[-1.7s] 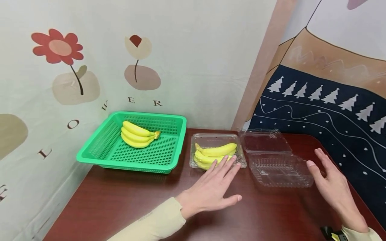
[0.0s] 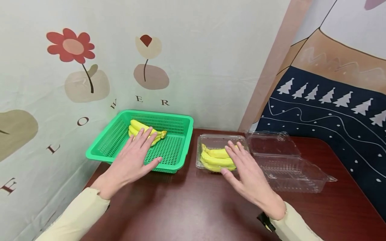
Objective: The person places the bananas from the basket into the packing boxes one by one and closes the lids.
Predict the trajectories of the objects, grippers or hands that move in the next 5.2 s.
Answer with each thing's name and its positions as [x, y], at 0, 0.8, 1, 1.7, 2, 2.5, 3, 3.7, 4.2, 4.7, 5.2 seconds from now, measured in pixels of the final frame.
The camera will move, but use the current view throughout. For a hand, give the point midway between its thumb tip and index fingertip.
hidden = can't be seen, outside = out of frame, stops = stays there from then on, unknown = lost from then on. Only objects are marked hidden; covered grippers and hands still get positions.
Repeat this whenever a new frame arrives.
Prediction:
bunch of yellow bananas: [145, 133] [145, 133] [145, 133] [145, 133] [149, 134] [147, 138] [146, 141] [152, 141] [163, 139] [197, 143] [219, 147]
left hand: [153, 146] [147, 139] [149, 137] [152, 131] [147, 132] [140, 135] [140, 139] [145, 138] [154, 136] [182, 140] [202, 145]
right hand: [219, 159] [179, 170] [176, 172] [174, 173] unknown

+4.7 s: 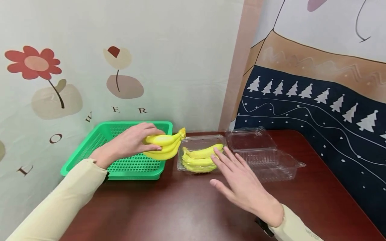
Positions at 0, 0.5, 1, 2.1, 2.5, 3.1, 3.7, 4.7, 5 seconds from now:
bunch of yellow bananas: [162, 145] [182, 147] [201, 150] [248, 155] [259, 158] [269, 162] [270, 165] [265, 170] [264, 172]
left hand: [157, 144] [177, 147] [198, 150] [249, 154] [260, 157] [272, 161] [274, 164] [270, 170] [270, 171]
right hand: [206, 170] [230, 163] [264, 154] [290, 159] [287, 167] [285, 173] [284, 176] [283, 177] [281, 177]

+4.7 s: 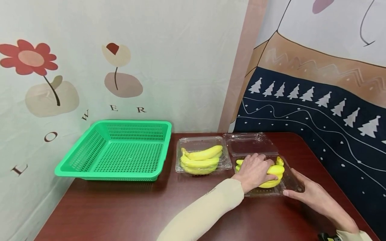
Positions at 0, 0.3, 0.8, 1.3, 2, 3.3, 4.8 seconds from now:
left hand: [271, 173] [270, 174] [271, 174] [253, 188] [248, 197] [248, 198] [244, 185]
right hand: [283, 180] [281, 180] [281, 180] [282, 181] [284, 179] [275, 143] [291, 140]

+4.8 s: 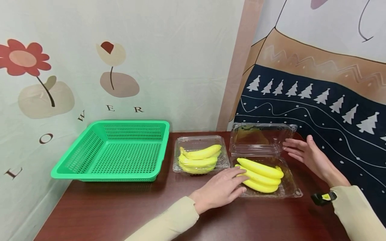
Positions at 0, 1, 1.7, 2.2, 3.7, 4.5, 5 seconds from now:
clear plastic clamshell box: [263, 164] [265, 167] [265, 173] stops
left hand: [243, 184] [231, 139] [235, 161] [235, 172] [235, 204] unknown
right hand: [290, 139] [294, 145] [298, 158] [294, 168] [291, 181] [291, 190] [291, 193]

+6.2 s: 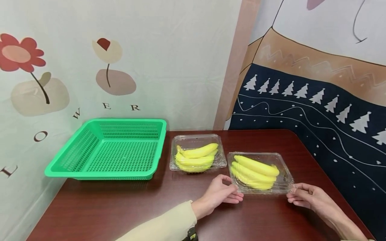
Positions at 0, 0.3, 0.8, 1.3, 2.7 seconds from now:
right hand: [286, 191] [286, 190] [288, 192] [289, 193] [290, 180]

